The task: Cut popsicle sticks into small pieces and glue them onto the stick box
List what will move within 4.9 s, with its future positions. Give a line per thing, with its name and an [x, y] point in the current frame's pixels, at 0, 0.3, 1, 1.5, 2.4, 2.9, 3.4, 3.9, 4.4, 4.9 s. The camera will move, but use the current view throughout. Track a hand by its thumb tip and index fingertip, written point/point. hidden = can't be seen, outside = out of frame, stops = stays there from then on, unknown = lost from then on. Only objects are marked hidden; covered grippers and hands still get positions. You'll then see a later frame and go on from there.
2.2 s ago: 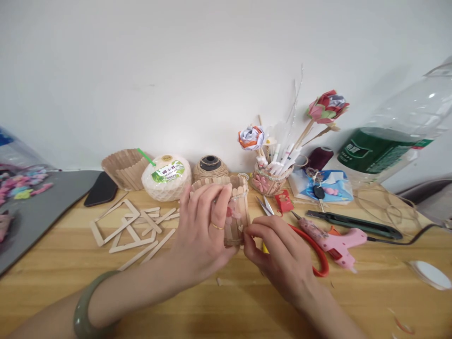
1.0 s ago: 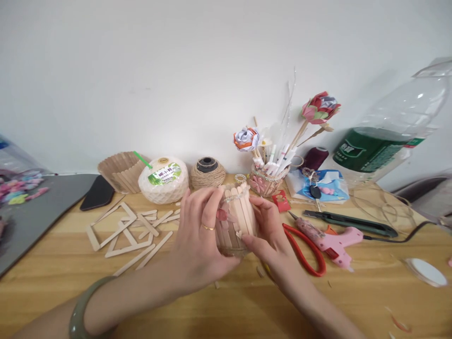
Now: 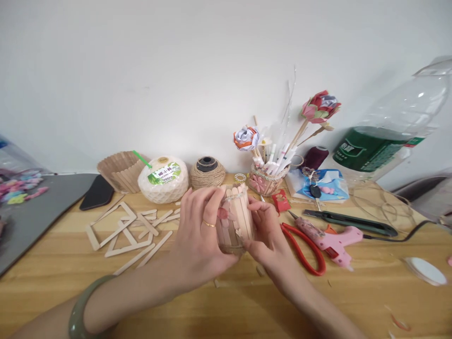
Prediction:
popsicle stick box with flower decoration: [227, 218] [226, 219] [226, 219] [225, 218] [224, 218] [217, 209] [217, 210] [219, 205] [224, 209] [228, 209]
left hand: [232, 234]/[229, 189] [231, 235]/[231, 189] [233, 234]/[230, 188] [233, 233]/[228, 188] [233, 233]/[226, 187] [228, 224]/[224, 185] [228, 227]/[225, 189] [237, 230]/[235, 197] [205, 191]/[214, 189] [234, 212]/[228, 213]
right hand: [242, 239]/[249, 212] [242, 233]/[250, 212] [240, 236]/[250, 215] [241, 234]/[251, 218] [241, 232]/[248, 219] [243, 227]/[239, 230] [245, 227]/[241, 235] [271, 220]/[268, 225] [279, 202]/[282, 214] [266, 199]/[261, 207]

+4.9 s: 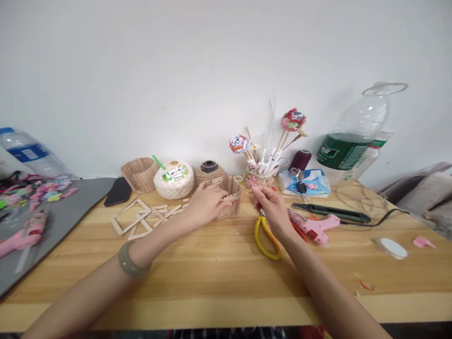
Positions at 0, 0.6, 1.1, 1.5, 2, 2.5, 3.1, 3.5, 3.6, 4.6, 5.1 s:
popsicle stick box with flower decoration: [226, 197] [227, 195] [227, 195] [227, 194] [227, 198] [228, 214] [222, 214] [217, 214] [216, 213] [214, 214] [207, 212]
white marker with pink tip: hidden hidden hidden hidden hidden hidden hidden [268, 164] [269, 164] [286, 169] [258, 196]
white marker cap: hidden hidden hidden hidden hidden hidden hidden hidden hidden [282, 141] [253, 158]
left hand: [231, 199]/[226, 201] [218, 187]/[214, 197] [218, 188]/[215, 197] [218, 189]/[214, 199] [219, 190]/[212, 199] [219, 187]/[220, 199] [217, 192]/[217, 196] [208, 187]/[208, 199] [206, 186]/[206, 199] [197, 182]/[201, 193] [186, 168]/[194, 171]
right hand: [254, 187]/[251, 195] [249, 198]/[245, 195] [249, 198]/[245, 200] [251, 199]/[246, 205] [273, 187]/[270, 192] [284, 184]/[283, 188] [257, 185]/[256, 190] [270, 158]/[268, 160] [272, 155]/[271, 159] [281, 146]/[279, 158] [251, 164]/[252, 179]

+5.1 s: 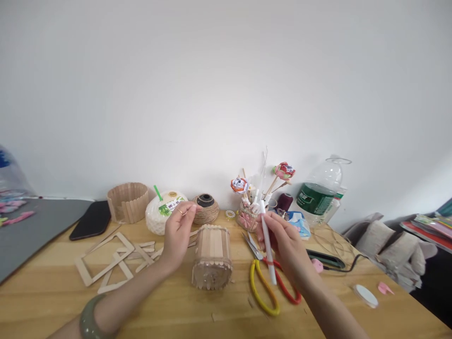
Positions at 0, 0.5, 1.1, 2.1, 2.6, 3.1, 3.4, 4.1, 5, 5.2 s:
popsicle stick box with flower decoration: [212, 257] [212, 257] [212, 257] [211, 256] [208, 269] [204, 280] stops
white marker with pink tip: [268, 245] [234, 281] [239, 302] [249, 238] [251, 250] [262, 262] [260, 265] stops
left hand: [195, 206]/[199, 209] [243, 291]/[231, 272] [211, 278]/[194, 292] [202, 209]/[200, 227] [214, 220]/[206, 237] [217, 224]/[208, 241] stops
right hand: [261, 213]/[260, 226] [232, 280]/[237, 304] [249, 306]/[248, 322] [233, 232]/[234, 251] [219, 240]/[233, 252] [225, 249]/[237, 266] [225, 250]/[237, 270] stops

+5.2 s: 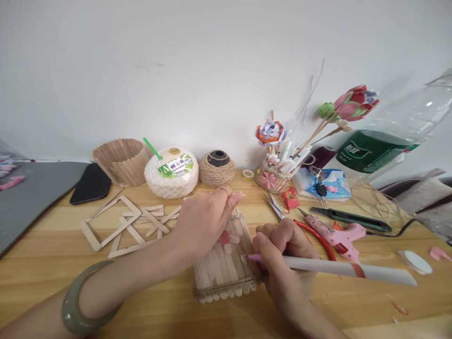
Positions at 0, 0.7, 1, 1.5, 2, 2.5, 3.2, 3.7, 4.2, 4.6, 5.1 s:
popsicle stick box with flower decoration: [224, 257] [223, 257] [224, 257] [224, 257] [224, 257] [224, 257] [224, 256] [224, 256] [223, 256] [223, 255] [230, 245]
white marker with pink tip: [329, 266] [330, 269] [331, 268] [328, 268] [326, 266] [326, 267] [328, 269] [331, 271] [336, 273] [335, 274] [341, 255]
right hand: [259, 231]/[278, 263] [258, 236]/[279, 266] [261, 234]/[280, 266] [257, 231]/[277, 263] [255, 231]/[274, 261] [254, 233]/[273, 265] [254, 235]/[273, 267] [257, 235]/[276, 269] [262, 237]/[283, 270] [260, 238]/[280, 272] [279, 227]/[299, 259]

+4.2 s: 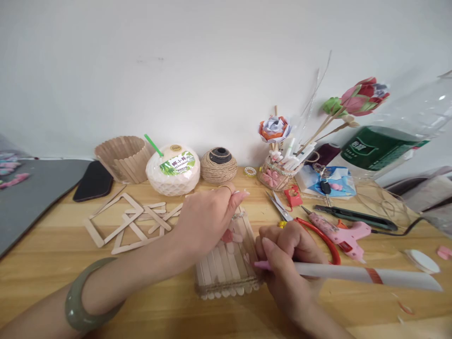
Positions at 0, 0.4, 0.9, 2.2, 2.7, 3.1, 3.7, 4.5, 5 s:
popsicle stick box with flower decoration: [226, 253] [226, 253] [233, 243] [249, 199] stops
white marker with pink tip: [343, 272] [342, 273] [349, 254] [363, 223] [378, 236] [381, 234] [377, 234] [344, 243] [324, 202]
white marker cap: hidden hidden hidden [268, 193] [270, 211] [238, 185] [270, 211] [291, 242] [282, 211]
left hand: [243, 190]/[230, 210] [244, 190]/[230, 211] [241, 186]/[227, 207] [282, 196]/[278, 195] [274, 211]/[278, 209] [244, 186]/[246, 180] [274, 215]/[275, 212] [287, 246]/[292, 246] [277, 213]/[271, 235]
right hand: [265, 234]/[287, 269] [263, 236]/[284, 271] [283, 225]/[304, 258] [371, 188]/[345, 220] [355, 198]/[338, 230] [381, 198]/[333, 226] [361, 197]/[336, 227] [310, 212]/[307, 241] [355, 193]/[328, 221]

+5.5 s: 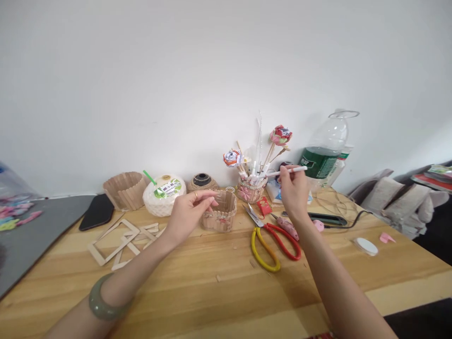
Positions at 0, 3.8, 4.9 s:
popsicle stick box with flower decoration: [220, 210] [220, 210] [236, 211]
left hand: [214, 198]/[217, 195] [226, 263]/[235, 260] [236, 194]/[238, 198]
right hand: [283, 166]/[284, 170] [256, 255]/[246, 251] [238, 235]/[245, 191]

